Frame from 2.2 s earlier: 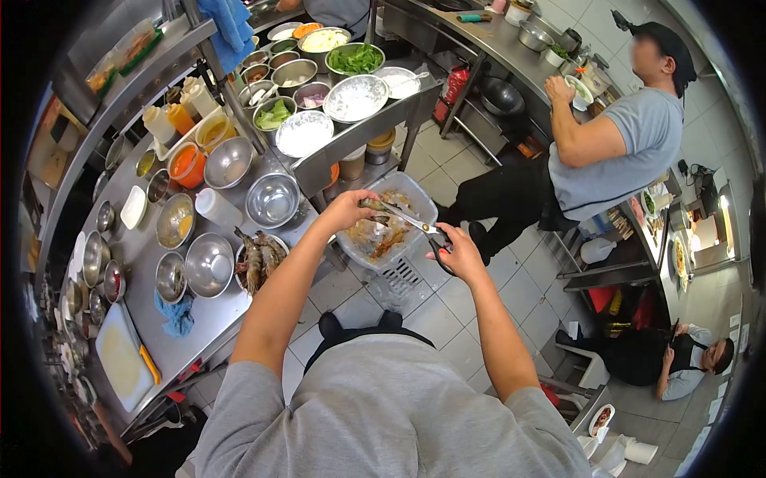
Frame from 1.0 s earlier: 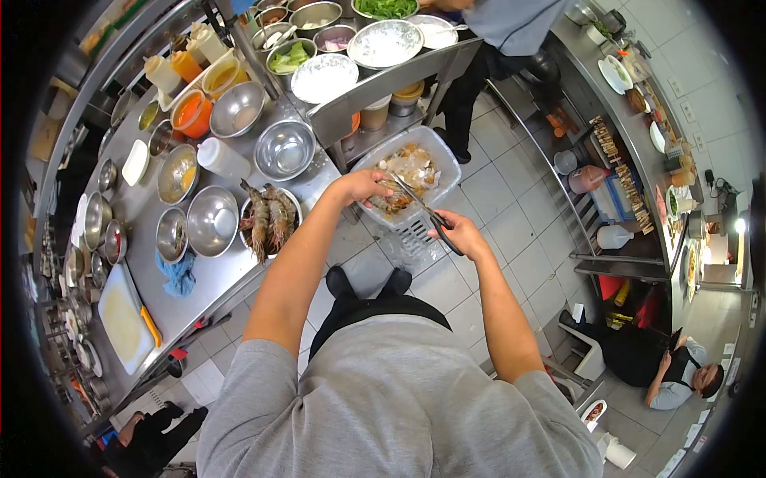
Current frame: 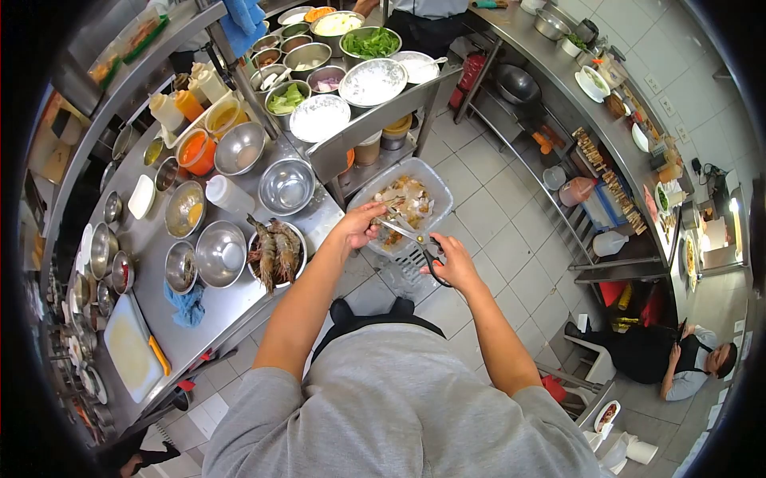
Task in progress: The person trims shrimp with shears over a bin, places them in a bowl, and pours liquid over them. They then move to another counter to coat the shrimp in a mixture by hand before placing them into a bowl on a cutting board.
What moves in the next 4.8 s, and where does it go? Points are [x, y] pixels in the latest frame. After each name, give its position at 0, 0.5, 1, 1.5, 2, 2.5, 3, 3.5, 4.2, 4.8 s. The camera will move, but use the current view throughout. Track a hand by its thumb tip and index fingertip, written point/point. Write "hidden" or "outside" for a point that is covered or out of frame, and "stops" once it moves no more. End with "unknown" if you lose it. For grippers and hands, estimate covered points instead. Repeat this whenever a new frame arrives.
black-handled kitchen shears: [420, 240] [434, 233] [430, 227] [435, 227] [436, 234] [428, 240] [425, 235] [451, 204] [472, 195] [471, 190]
raw shrimp: [377, 223] [389, 199] [378, 195] [378, 203] [383, 209] [383, 209] [385, 197] [402, 181] [426, 168] [421, 164]
left hand: [385, 207]/[384, 205] [391, 205]/[380, 190] [379, 200]/[380, 190] [378, 205]/[381, 196] [380, 211]/[387, 200] [382, 211]/[391, 201] [380, 189]/[388, 186] [409, 184]/[412, 182] [425, 163]/[426, 163] [425, 159]/[425, 160]
right hand: [421, 273]/[432, 236] [431, 259]/[447, 240] [442, 256]/[444, 222] [448, 254]/[448, 217] [453, 251]/[436, 246] [440, 259]/[426, 255] [443, 258]/[419, 250] [470, 224]/[446, 221] [497, 217]/[470, 208] [498, 211]/[471, 203]

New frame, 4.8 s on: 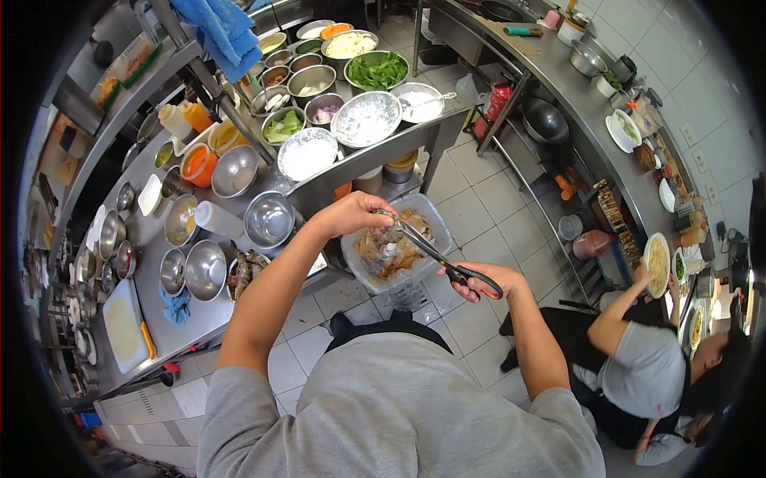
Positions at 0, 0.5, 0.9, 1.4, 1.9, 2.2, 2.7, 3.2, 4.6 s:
black-handled kitchen shears: [442, 261] [440, 263] [442, 255] [445, 261] [439, 227] [435, 218] [437, 213] [433, 206] [365, 266]
raw shrimp: [388, 227] [397, 228] [404, 221] [395, 220] [418, 228] [419, 232] [418, 219] [409, 218] [233, 272]
left hand: [391, 223]/[396, 222] [405, 238]/[408, 235] [406, 221]/[412, 217] [398, 229]/[398, 219] [416, 215]/[422, 217] [422, 216]/[430, 219] [421, 222]/[425, 221] [416, 220]/[417, 219] [251, 283]/[240, 265]
right hand: [464, 291]/[441, 273] [459, 292]/[435, 274] [449, 283]/[437, 265] [452, 285]/[444, 273] [425, 246]/[436, 220] [420, 235]/[432, 212] [421, 226]/[436, 207] [415, 223]/[429, 206] [352, 293]/[364, 268]

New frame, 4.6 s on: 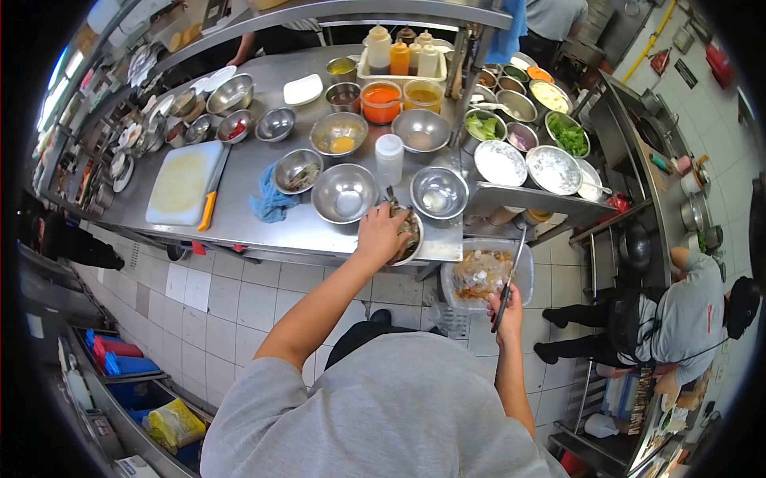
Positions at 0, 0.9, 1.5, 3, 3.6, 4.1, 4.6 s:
black-handled kitchen shears: [510, 281] [501, 305] [502, 248] [566, 295] [560, 299] [560, 293] [553, 300]
raw shrimp: [304, 177] [301, 172] [491, 241] [527, 246] [538, 257] [535, 262] [536, 275]
left hand: [408, 236]/[407, 213] [306, 163]/[304, 158] [493, 248]/[494, 243] [527, 255]/[522, 243] [532, 262]/[531, 249] [532, 268]/[536, 261] [532, 281]/[536, 276]
right hand: [488, 296]/[504, 282] [481, 312]/[497, 302] [482, 264]/[509, 246] [563, 318]/[578, 299] [559, 316]/[566, 300] [551, 314]/[567, 295] [543, 320]/[558, 300]

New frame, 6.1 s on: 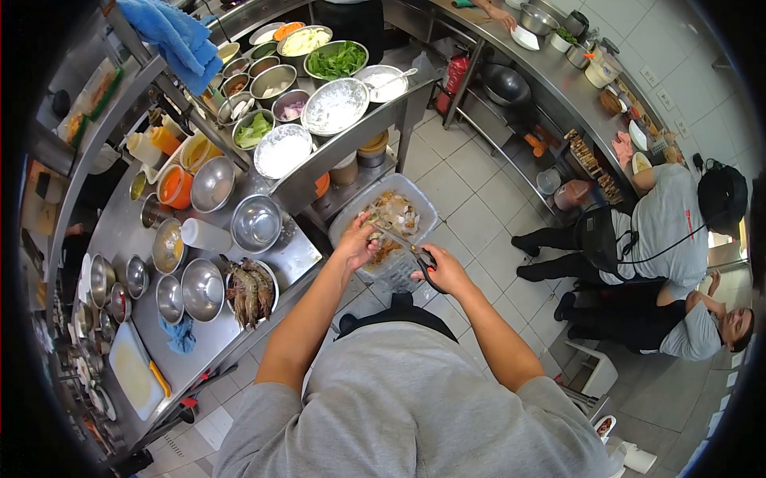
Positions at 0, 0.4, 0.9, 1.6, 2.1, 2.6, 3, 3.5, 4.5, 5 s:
black-handled kitchen shears: [413, 250] [430, 248] [414, 237] [422, 246] [414, 250] [413, 246] [401, 245] [410, 242] [413, 242] [407, 244]
raw shrimp: [373, 237] [373, 217] [359, 222] [362, 233] [361, 234] [354, 224] [351, 232] [350, 223] [347, 216] [350, 225]
left hand: [377, 223]/[371, 214] [370, 232]/[363, 206] [355, 227]/[357, 216] [362, 242]/[368, 226] [360, 243]/[366, 227] [345, 217]/[350, 206] [348, 226]/[353, 219] [351, 227]/[358, 212] [341, 208]/[347, 201] [361, 229]/[365, 222]
right hand: [412, 276]/[423, 246] [427, 276]/[440, 249] [428, 266]/[428, 230] [442, 264]/[425, 260] [430, 270]/[417, 267] [445, 275]/[411, 259] [434, 259]/[399, 264] [429, 269]/[410, 259] [440, 272]/[409, 257] [430, 272]/[405, 261]

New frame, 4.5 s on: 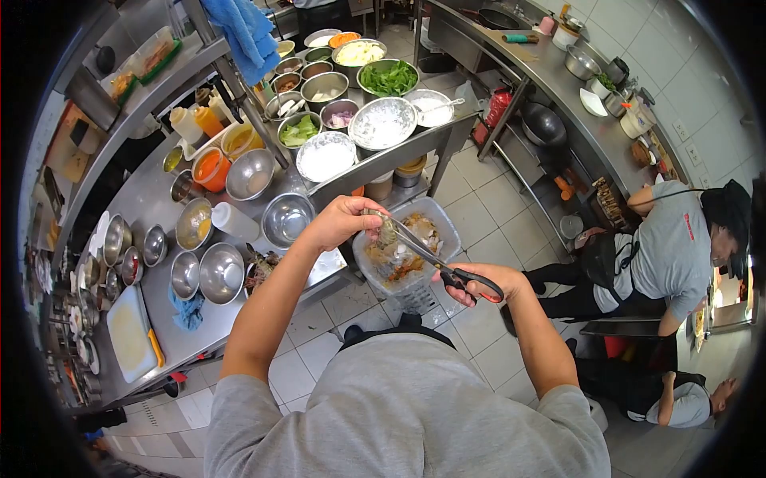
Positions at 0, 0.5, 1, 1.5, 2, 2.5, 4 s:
black-handled kitchen shears: [442, 265] [436, 266] [434, 264] [455, 244] [428, 220] [422, 217] [370, 254]
raw shrimp: [384, 231] [386, 239] [392, 231] [385, 238] [409, 237] [402, 236] [254, 283]
left hand: [380, 222]/[387, 217] [396, 245]/[401, 239] [386, 224]/[395, 219] [390, 241]/[389, 236] [410, 219]/[422, 219] [399, 221]/[408, 225] [252, 278]/[246, 275]
right hand: [463, 296]/[435, 279] [453, 295]/[430, 282] [443, 294]/[424, 275] [446, 280]/[444, 258] [410, 240]/[420, 218] [402, 237]/[414, 218] [376, 288]/[375, 254]

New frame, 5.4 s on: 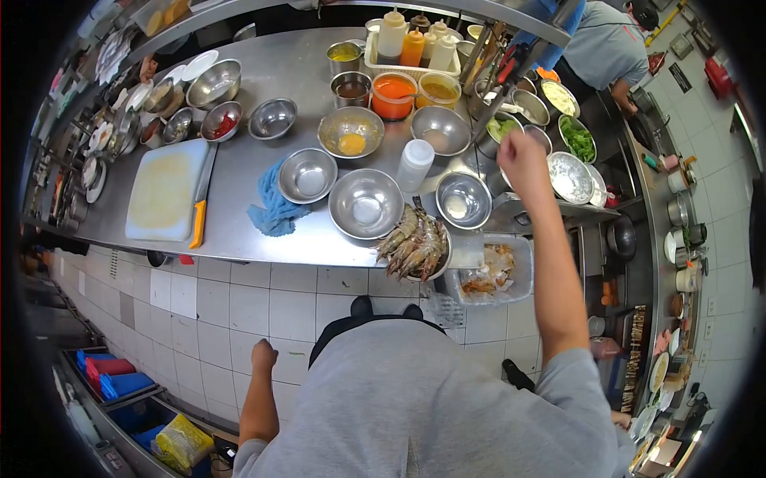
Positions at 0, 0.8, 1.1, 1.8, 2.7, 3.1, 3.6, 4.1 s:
translucent white squeeze bottle: [414, 165] [414, 165] [410, 160] [494, 252] [498, 243] [498, 260] [455, 164] [415, 165]
left hand: [284, 361]/[268, 344] [393, 252]/[386, 226] [392, 272]/[375, 252] [434, 273]/[416, 227] [436, 273]/[422, 231] [434, 273]/[425, 236] [356, 264]/[345, 252] [344, 222]/[340, 227]
right hand: [505, 148]/[507, 147] [417, 183]/[441, 148] [398, 167]/[417, 140] [486, 274]/[484, 241] [492, 270]/[494, 238] [494, 283]/[484, 248] [448, 178]/[465, 138] [418, 178]/[438, 146]

